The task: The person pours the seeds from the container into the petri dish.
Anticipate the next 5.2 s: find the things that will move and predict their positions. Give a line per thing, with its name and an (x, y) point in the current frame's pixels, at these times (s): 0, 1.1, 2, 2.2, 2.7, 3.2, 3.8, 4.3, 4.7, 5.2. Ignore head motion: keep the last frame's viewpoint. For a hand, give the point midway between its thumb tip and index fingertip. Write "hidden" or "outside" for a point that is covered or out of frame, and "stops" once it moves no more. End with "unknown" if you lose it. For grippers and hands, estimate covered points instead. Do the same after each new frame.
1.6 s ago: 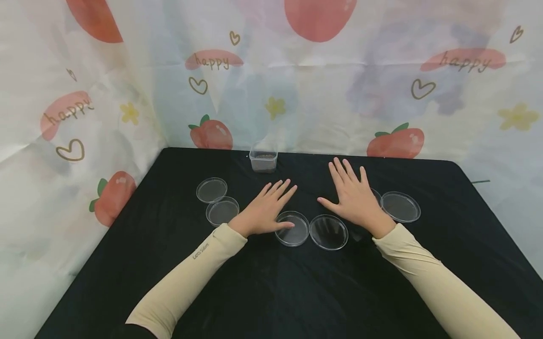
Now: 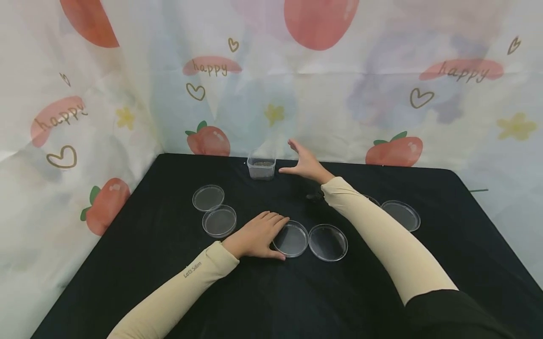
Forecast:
clear square plastic seed container: (261, 167) (261, 167) (261, 164) (261, 164) (261, 165) (269, 163) (287, 165) (303, 172) (315, 178) (323, 184)
right hand: (294, 155) (284, 157) (279, 159) (278, 159) (277, 159) (285, 157) (303, 161) (319, 169) (331, 176) (341, 185)

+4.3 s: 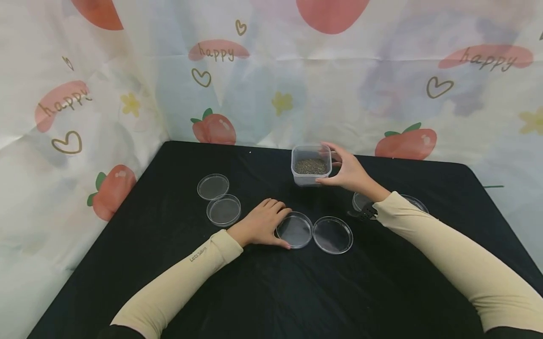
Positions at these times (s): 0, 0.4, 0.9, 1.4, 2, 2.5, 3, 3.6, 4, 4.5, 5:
clear square plastic seed container: (311, 165) (323, 171) (332, 178) (329, 187) (318, 194) (315, 197) (314, 198) stops
right hand: (328, 161) (339, 169) (350, 179) (346, 189) (336, 196) (333, 199) (331, 200) (330, 201) stops

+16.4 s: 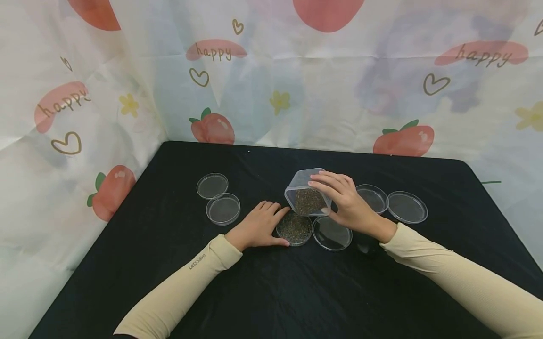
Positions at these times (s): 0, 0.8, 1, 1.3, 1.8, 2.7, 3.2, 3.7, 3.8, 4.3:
clear square plastic seed container: (307, 193) (303, 192) (302, 192) (304, 193) (307, 194) (303, 188) (303, 186) (305, 187) (305, 188) (304, 182)
right hand: (325, 196) (321, 196) (320, 196) (321, 197) (324, 199) (321, 192) (320, 190) (322, 191) (322, 191) (322, 181)

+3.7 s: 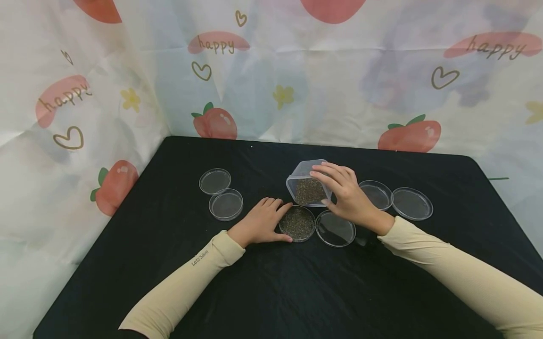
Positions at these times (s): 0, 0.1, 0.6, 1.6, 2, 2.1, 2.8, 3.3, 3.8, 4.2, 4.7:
clear square plastic seed container: (309, 184) (309, 185) (308, 179) (291, 162) stops
right hand: (326, 187) (326, 188) (326, 178) (306, 156) (306, 159) (306, 160) (320, 158) (329, 179) (344, 219) (348, 227) (346, 226)

